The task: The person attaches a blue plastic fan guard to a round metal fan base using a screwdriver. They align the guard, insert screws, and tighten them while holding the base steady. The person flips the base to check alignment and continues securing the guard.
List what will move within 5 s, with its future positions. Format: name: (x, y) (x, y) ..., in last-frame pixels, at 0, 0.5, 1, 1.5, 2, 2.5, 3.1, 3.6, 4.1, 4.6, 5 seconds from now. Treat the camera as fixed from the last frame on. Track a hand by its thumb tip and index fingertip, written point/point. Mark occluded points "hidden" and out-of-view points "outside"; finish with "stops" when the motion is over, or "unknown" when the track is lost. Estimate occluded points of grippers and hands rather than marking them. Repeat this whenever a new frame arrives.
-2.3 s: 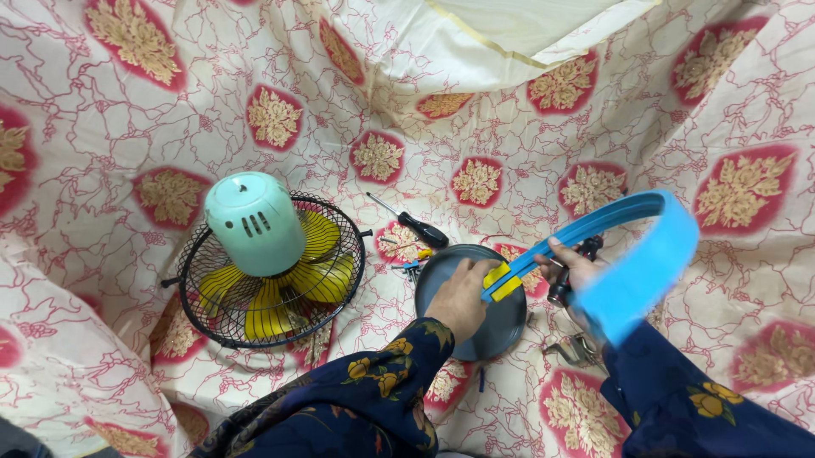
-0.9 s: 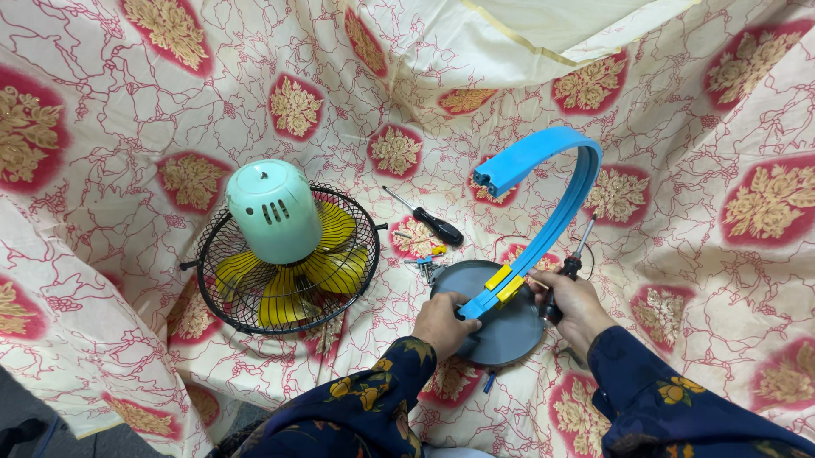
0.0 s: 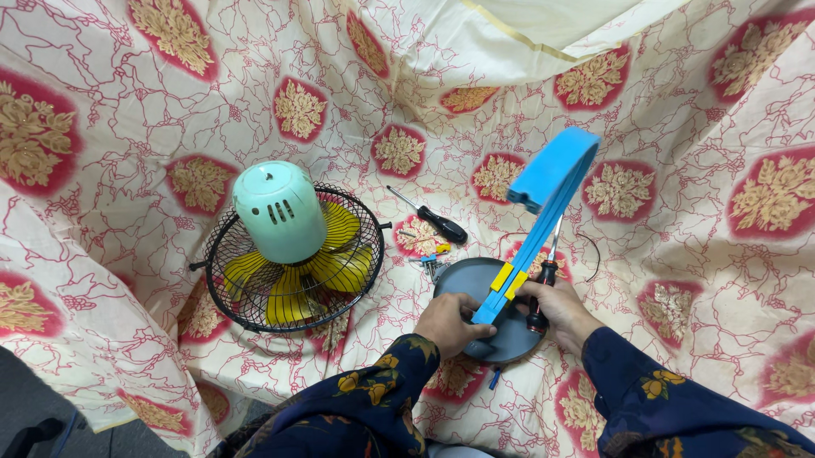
blue curved plastic fan guard with yellow bracket: (576, 172) (583, 165) (594, 169) (578, 120) (474, 121) (483, 166) (480, 162) (470, 167) (466, 172) stops
round metal fan base: (492, 313) (488, 307) (479, 308) (488, 300) (508, 254) (520, 244) (506, 260) (498, 266) stops
screwdriver with red and black handle: (548, 274) (545, 275) (558, 277) (610, 291) (581, 263) (573, 279) (587, 304) (568, 313) (573, 314) (582, 317) (583, 296)
left hand: (491, 333)/(478, 313) (451, 296)/(445, 270) (532, 310)/(509, 265) (523, 274)/(508, 243) (526, 207)/(532, 203) (556, 208)/(535, 176) (531, 225)/(510, 212) (521, 235)/(505, 222) (525, 236)/(506, 224) (528, 236)/(509, 223) (522, 245)/(506, 228)
right hand: (519, 287)/(518, 285) (510, 284)/(517, 283) (532, 282)/(533, 285) (599, 276)/(587, 286) (564, 260)/(561, 268) (555, 266)/(550, 281) (584, 330)/(583, 310) (573, 329)/(566, 317) (577, 329)/(571, 318) (600, 318)/(580, 336) (589, 320)/(599, 300)

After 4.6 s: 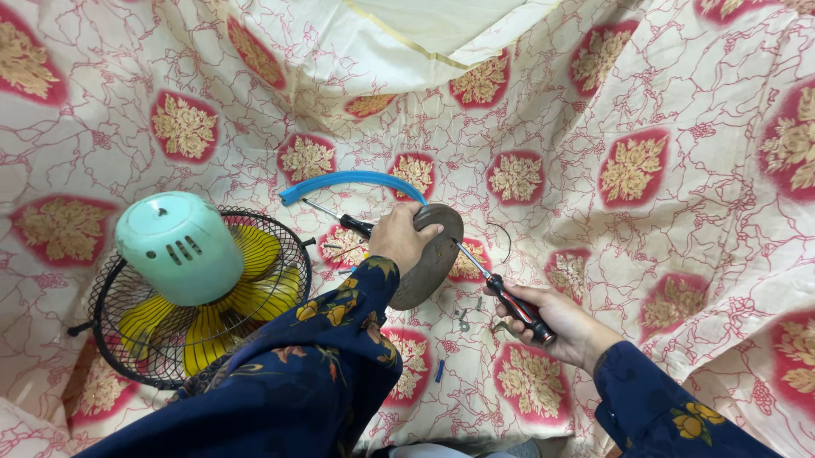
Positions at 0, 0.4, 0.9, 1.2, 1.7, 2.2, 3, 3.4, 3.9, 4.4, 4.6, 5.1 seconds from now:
screwdriver with red and black handle: (498, 288) (495, 270) (495, 269) (504, 269) (510, 258) (509, 259) (516, 252) (517, 256) (514, 265) stops
right hand: (511, 285)/(499, 304) (503, 288)/(508, 270) (511, 290)/(497, 262) (511, 268)/(510, 284) (525, 272)/(517, 260) (532, 268)/(523, 263) (531, 264)/(525, 250) (541, 248)/(533, 261) (530, 264)/(522, 272) (525, 280)/(519, 268) (529, 269)/(517, 285) (529, 278)/(519, 280)

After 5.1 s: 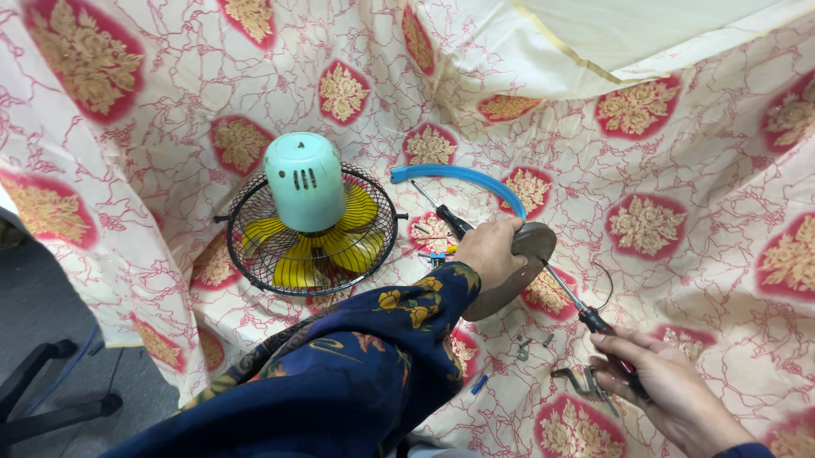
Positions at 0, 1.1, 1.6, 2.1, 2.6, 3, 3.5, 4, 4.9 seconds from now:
screwdriver with red and black handle: (591, 319) (600, 276) (579, 265) (575, 265) (574, 267) (567, 271) (573, 270) (568, 273) (569, 277)
right hand: (611, 340)/(598, 337) (569, 271)/(567, 280) (548, 255)/(545, 260) (546, 253)/(538, 259) stops

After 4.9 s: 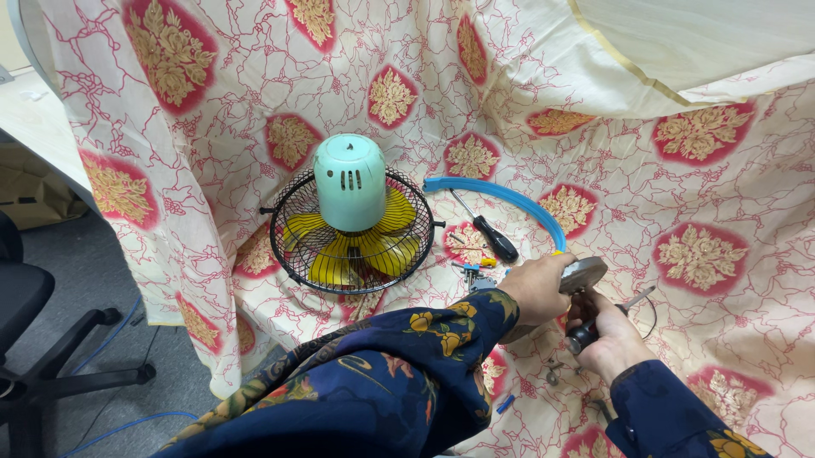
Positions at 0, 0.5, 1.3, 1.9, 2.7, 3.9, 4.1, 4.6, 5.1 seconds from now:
round metal fan base: (556, 303) (557, 304) (557, 306) (559, 305) (551, 304) (535, 294) (535, 292) (544, 293) (543, 296)
screwdriver with red and black handle: (616, 313) (611, 312) (616, 317) (616, 316) (606, 312) (615, 347) (613, 348) (631, 353) (621, 353)
left hand: (564, 300)/(572, 268) (566, 300)/(573, 271) (565, 303)/(572, 274) (566, 302)/(573, 273) (579, 283)/(567, 261) (560, 267)/(565, 231) (561, 267)/(565, 231) (571, 271)/(574, 234) (568, 275)/(574, 240)
right hand: (591, 286)/(584, 293) (591, 282)/(591, 293) (595, 294)/(586, 299) (587, 309)/(581, 312) (579, 302)/(571, 303) (611, 364)/(615, 340) (610, 363)/(616, 341) (635, 342)/(628, 355) (630, 362)/(616, 343)

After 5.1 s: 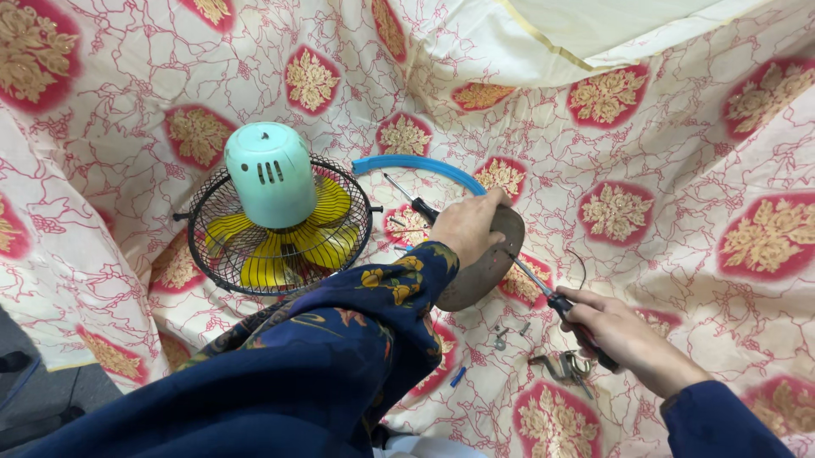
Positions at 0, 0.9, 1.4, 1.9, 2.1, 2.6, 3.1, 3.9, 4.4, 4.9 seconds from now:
round metal fan base: (483, 262) (479, 263) (480, 263) (475, 258) (475, 259) (471, 265) (476, 267) (469, 263) (473, 263) (506, 257)
screwdriver with red and black handle: (558, 303) (561, 289) (561, 289) (588, 305) (577, 291) (538, 241) (535, 247) (542, 251) (572, 290) (619, 315)
left hand: (502, 238)/(503, 204) (499, 237)/(499, 205) (501, 236)/(500, 203) (492, 232)/(491, 198) (497, 237)/(491, 215) (487, 249)/(491, 241) (482, 251)/(483, 247) (486, 250)/(486, 244) (497, 250)/(498, 241) (529, 218)/(516, 210)
right hand: (566, 309)/(554, 294) (570, 310)/(569, 282) (571, 295)/(564, 280) (580, 311)/(576, 313) (550, 294)/(557, 297) (516, 266)/(522, 253) (506, 270)/(518, 258) (502, 260)/(521, 258) (539, 299)/(550, 300) (583, 319)/(595, 324)

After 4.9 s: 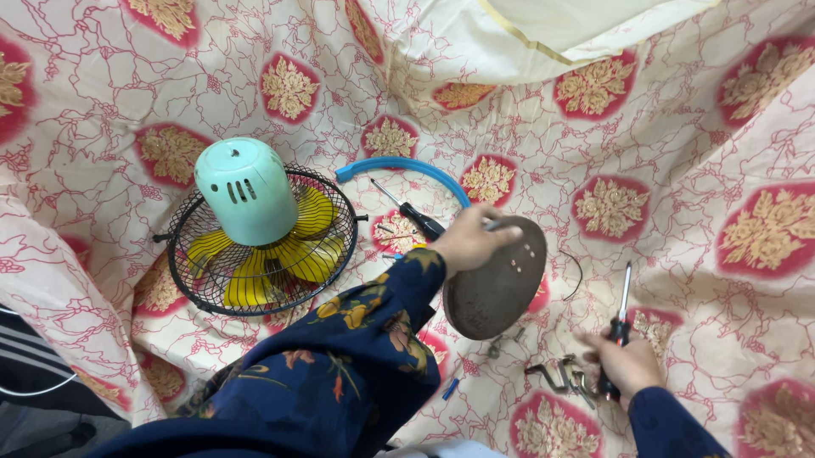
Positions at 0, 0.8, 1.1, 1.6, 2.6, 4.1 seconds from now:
blue curved plastic fan guard with yellow bracket: (429, 169) (437, 176) (433, 176) (451, 113) (473, 116) (557, 109)
round metal fan base: (495, 277) (540, 287) (560, 295) (506, 294) stops
screwdriver with red and black handle: (619, 331) (631, 296) (659, 306) (586, 296) (527, 236) (519, 216)
left hand: (518, 234)/(505, 225) (456, 275)/(438, 268) (443, 280)/(444, 258) (450, 253)/(460, 220) (496, 291)/(470, 228) (486, 268)/(476, 237)
right hand: (581, 335)/(594, 340) (592, 288)/(612, 289) (616, 300)/(635, 302) (549, 294)/(563, 298) (497, 235)/(496, 243) (492, 235)/(505, 231)

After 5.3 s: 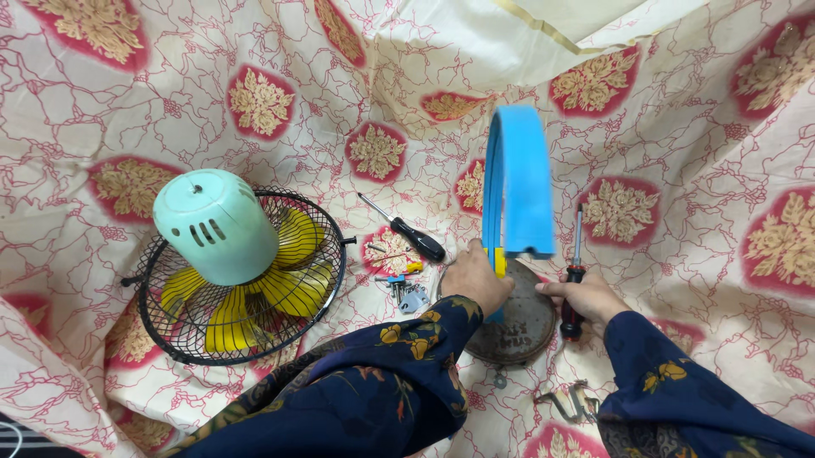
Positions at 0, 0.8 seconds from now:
blue curved plastic fan guard with yellow bracket: (507, 127) (422, 109)
round metal fan base: (512, 316) (570, 241)
screwdriver with red and black handle: (574, 275) (646, 218)
left hand: (509, 281)/(476, 254) (540, 213)/(524, 182)
right hand: (541, 289)/(557, 292) (579, 227)/(616, 242)

